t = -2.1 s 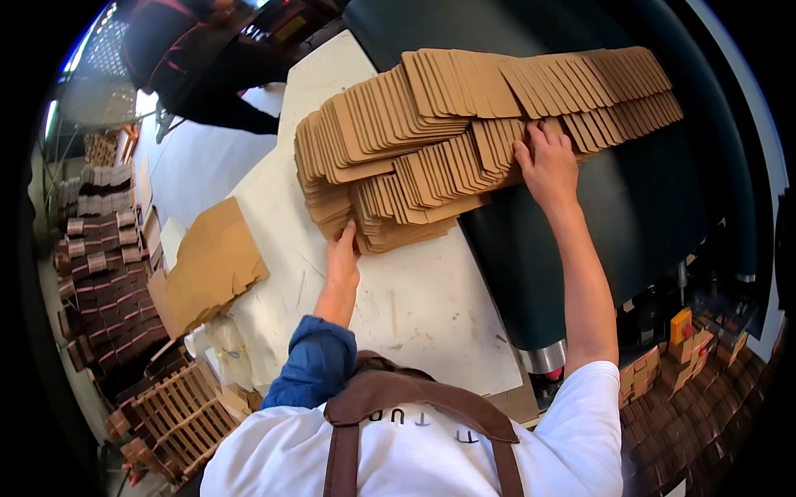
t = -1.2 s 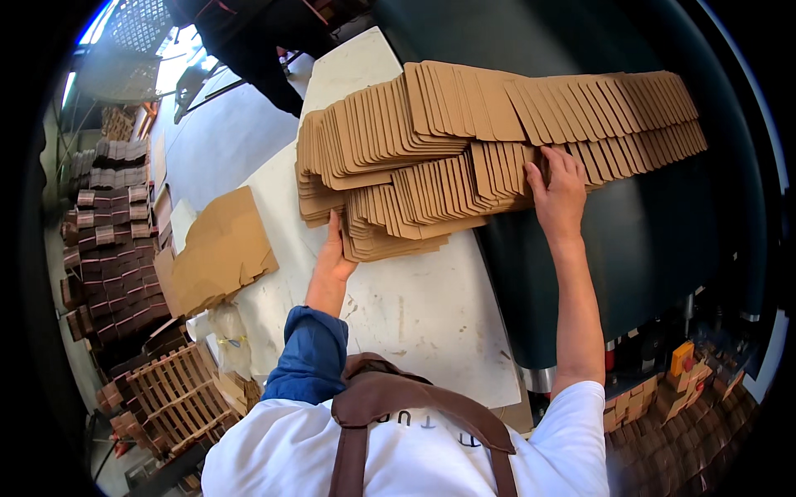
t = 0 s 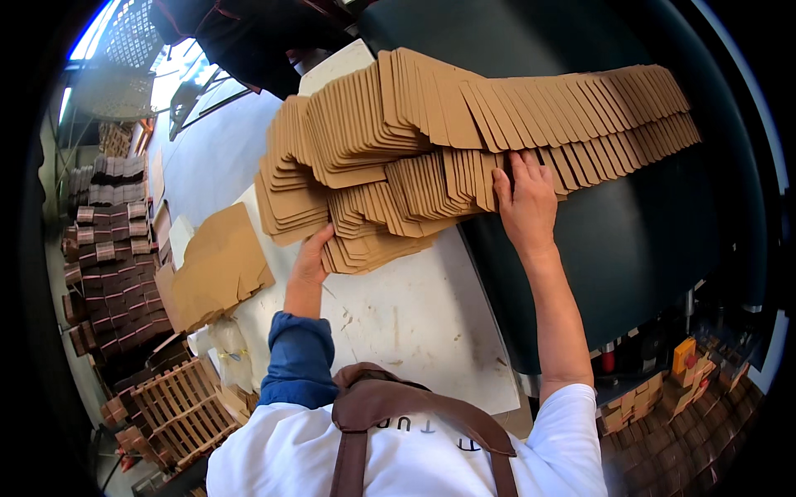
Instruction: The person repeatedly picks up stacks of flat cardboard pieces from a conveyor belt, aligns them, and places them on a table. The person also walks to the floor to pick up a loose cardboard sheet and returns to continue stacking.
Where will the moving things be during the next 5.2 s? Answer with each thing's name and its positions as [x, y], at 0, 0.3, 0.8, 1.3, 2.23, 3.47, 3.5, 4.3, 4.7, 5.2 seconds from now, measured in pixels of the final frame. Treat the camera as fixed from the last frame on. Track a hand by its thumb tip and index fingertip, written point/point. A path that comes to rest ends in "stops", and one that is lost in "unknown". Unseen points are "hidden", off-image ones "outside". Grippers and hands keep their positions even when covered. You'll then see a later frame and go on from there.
stack of flat brown cardboard blanks: [386, 162] [449, 130] [421, 126] [342, 243] [334, 353] [350, 339] [348, 338] [341, 328] [332, 374] [334, 372]
left hand: [330, 225]/[338, 211] [368, 185]/[357, 139] [380, 167]/[380, 150] [262, 243]/[298, 224] [273, 343]/[292, 323] [310, 338]/[314, 318] [314, 340]/[316, 320] [283, 353]/[274, 326] [329, 371]/[308, 341] [398, 364]/[398, 328]
right hand: [500, 172]/[517, 156] [537, 146]/[537, 138] [513, 137]/[515, 111] [412, 282]/[435, 235] [387, 390]/[412, 357] [400, 356]/[410, 333] [401, 354]/[410, 331] [403, 327]/[408, 315] [347, 375]/[383, 325] [364, 371]/[393, 319]

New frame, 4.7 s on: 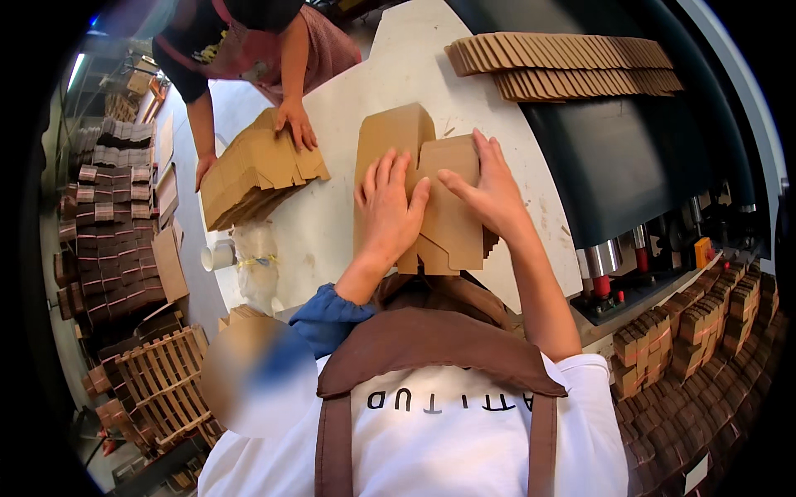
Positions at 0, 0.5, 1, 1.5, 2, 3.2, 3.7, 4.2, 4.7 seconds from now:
stack of flat brown cardboard blanks: [425, 193] [418, 207] [398, 187] [408, 207] [415, 203] [375, 216] [345, 188] [350, 161] [359, 184]
left hand: [425, 186]/[406, 156] [517, 133]/[511, 113] [555, 100]/[564, 111] [529, 92]/[546, 98] [429, 158]/[422, 142] [292, 215]/[310, 202] [275, 238]/[275, 192] [308, 232]/[288, 187] [285, 196]/[296, 191]
right hand: [451, 179]/[484, 137] [461, 186]/[484, 146] [452, 205]/[469, 173] [458, 215]/[477, 200] [468, 175]/[488, 155] [407, 193]/[410, 202] [353, 164]/[373, 161] [370, 147]/[376, 145] [372, 146]/[384, 145]

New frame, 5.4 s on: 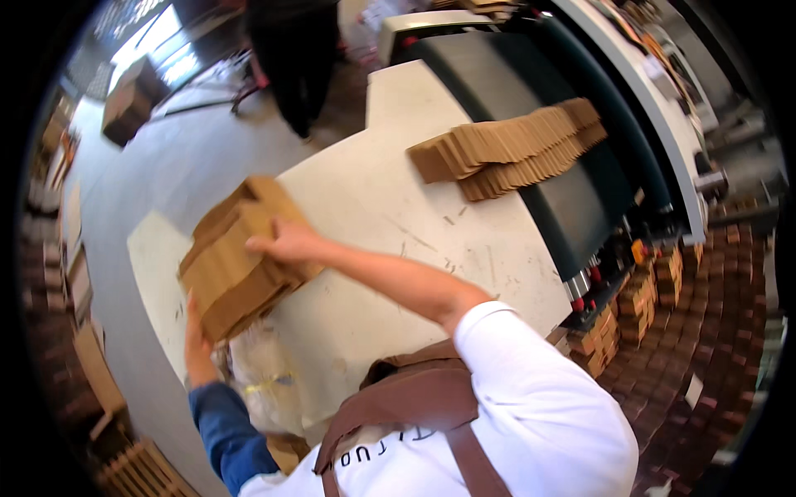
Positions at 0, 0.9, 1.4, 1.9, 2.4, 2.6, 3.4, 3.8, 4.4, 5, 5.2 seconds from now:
stack of flat brown cardboard blanks: [246, 257] [256, 242] [256, 242] [256, 242] [256, 242] [256, 242] [256, 242] [256, 242] [256, 242] hidden hidden
stack of flat brown cardboard blanks: [510, 149] [510, 149] [518, 148] [549, 139] [544, 137] [548, 139] [553, 136] [557, 143] [540, 135] [481, 237] [445, 281]
left hand: [189, 292]/[205, 284] [454, 195]/[443, 197] [455, 176]/[449, 178] [494, 166]/[482, 160] [515, 163]/[507, 159] [513, 164]/[505, 160] [558, 151]/[548, 146] [499, 165]/[478, 162] [539, 165]/[523, 128] [446, 229]/[425, 208] [385, 290]/[382, 287]
right hand: [251, 244]/[274, 223] [472, 270]/[467, 268] [500, 250]/[493, 249] [550, 141]/[560, 127] unknown

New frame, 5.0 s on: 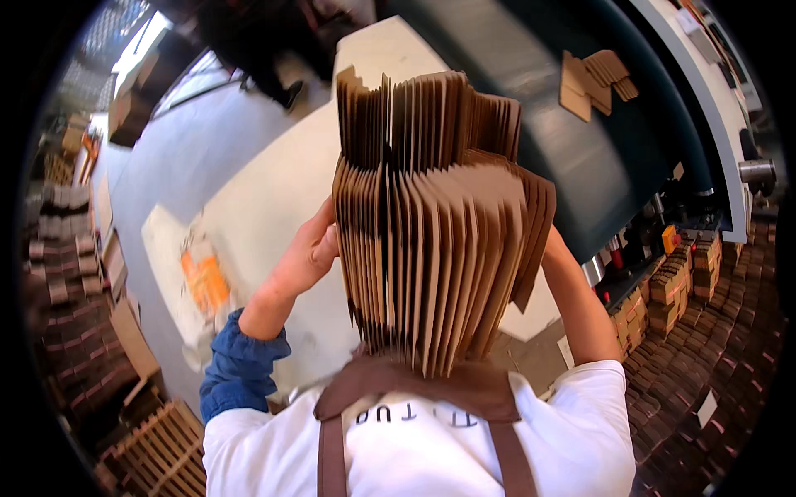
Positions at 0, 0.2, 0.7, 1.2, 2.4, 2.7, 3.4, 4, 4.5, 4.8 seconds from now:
stack of flat brown cardboard blanks: [435, 217] [404, 266] [382, 275] [391, 270] [320, 220] [371, 281] [351, 287] [351, 278] [411, 257] [438, 267]
left hand: [345, 224]/[351, 192] [323, 278]/[335, 269] [319, 290]/[311, 274] [316, 265]/[338, 270] [283, 302]/[269, 252] [299, 312]/[312, 298] [312, 331]/[304, 300] [293, 321]/[282, 291] [429, 278]/[385, 253] [444, 286]/[407, 259]
right hand: [488, 212]/[484, 184] [452, 255]/[452, 251] [442, 262]/[449, 242] [448, 236]/[441, 252] [403, 198]/[401, 185] [421, 255]/[425, 245] [396, 277]/[409, 245] [424, 249]/[404, 249] [479, 236]/[471, 236] [475, 277]/[490, 217]

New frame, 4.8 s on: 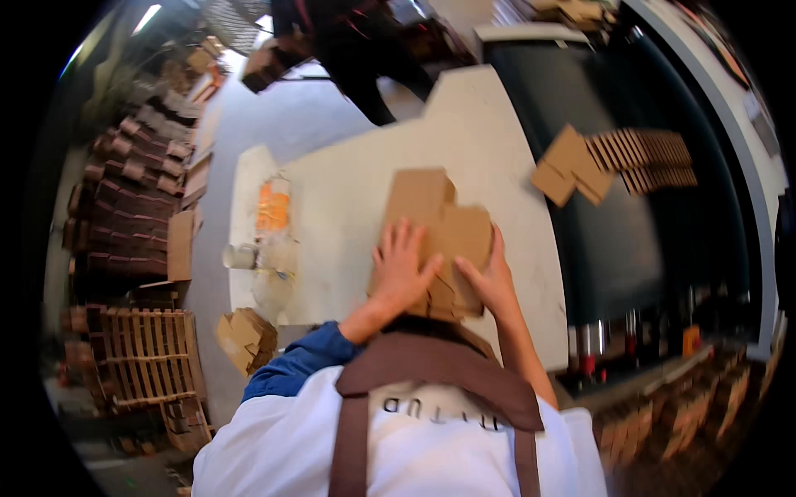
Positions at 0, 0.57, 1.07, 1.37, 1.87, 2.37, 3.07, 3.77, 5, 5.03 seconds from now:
stack of flat brown cardboard blanks: [435, 245] [408, 207] [409, 211] [412, 244] [414, 233] [426, 242] [360, 242] [304, 194] [311, 188] [311, 188]
smaller stack of brown cardboard blanks: [643, 158] [643, 158] [643, 158] [643, 158] [643, 158] [643, 158] [643, 158] [643, 158] [591, 160] [589, 160]
loose flat cardboard blanks: [570, 168] [570, 168] [570, 168] [570, 168] [570, 168] [570, 168] [570, 168] [570, 168] [501, 185] [504, 189]
left hand: [434, 261]/[415, 230] [564, 171]/[564, 170] [528, 171]/[539, 180] [535, 188]/[545, 195] [485, 236]/[487, 218] [423, 263]/[414, 240] [310, 257]/[315, 241] [254, 211]/[250, 207] [474, 187]/[468, 172] [478, 185]/[473, 170]
right hand: [459, 262]/[493, 226] [443, 260]/[475, 227] [437, 273]/[473, 243] [448, 284]/[470, 276] [455, 253]/[475, 231] [478, 257]/[471, 259] [385, 242]/[397, 247] [330, 189]/[348, 183] [562, 198]/[556, 198] [561, 197]/[556, 198]

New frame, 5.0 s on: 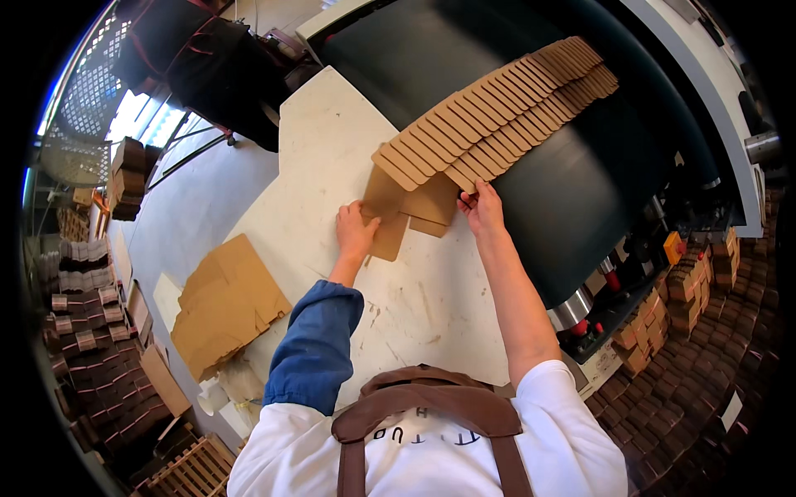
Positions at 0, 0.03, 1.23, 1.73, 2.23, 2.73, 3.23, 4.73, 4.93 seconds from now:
smaller stack of brown cardboard blanks: [498, 118] [495, 119] [477, 144] [474, 141] [474, 131] [512, 107] [468, 153] [362, 343] [356, 342]
loose flat cardboard blanks: [404, 209] [411, 211] [378, 222] hidden hidden hidden hidden hidden hidden
left hand: [376, 217]/[362, 202] [380, 212]/[367, 197] [346, 196]/[340, 192] [377, 146]/[374, 144] [410, 196]/[413, 188] [503, 128]/[501, 124] [451, 205]/[432, 149] [307, 329]/[328, 300] [314, 351]/[316, 322]
right hand: [480, 179]/[474, 183] [480, 179]/[473, 182] [462, 200]/[459, 208] [462, 197]/[456, 202] [461, 202]/[455, 218] [552, 93]/[566, 85] [527, 132]/[523, 113] [381, 367]/[386, 330] [376, 360]/[383, 325]

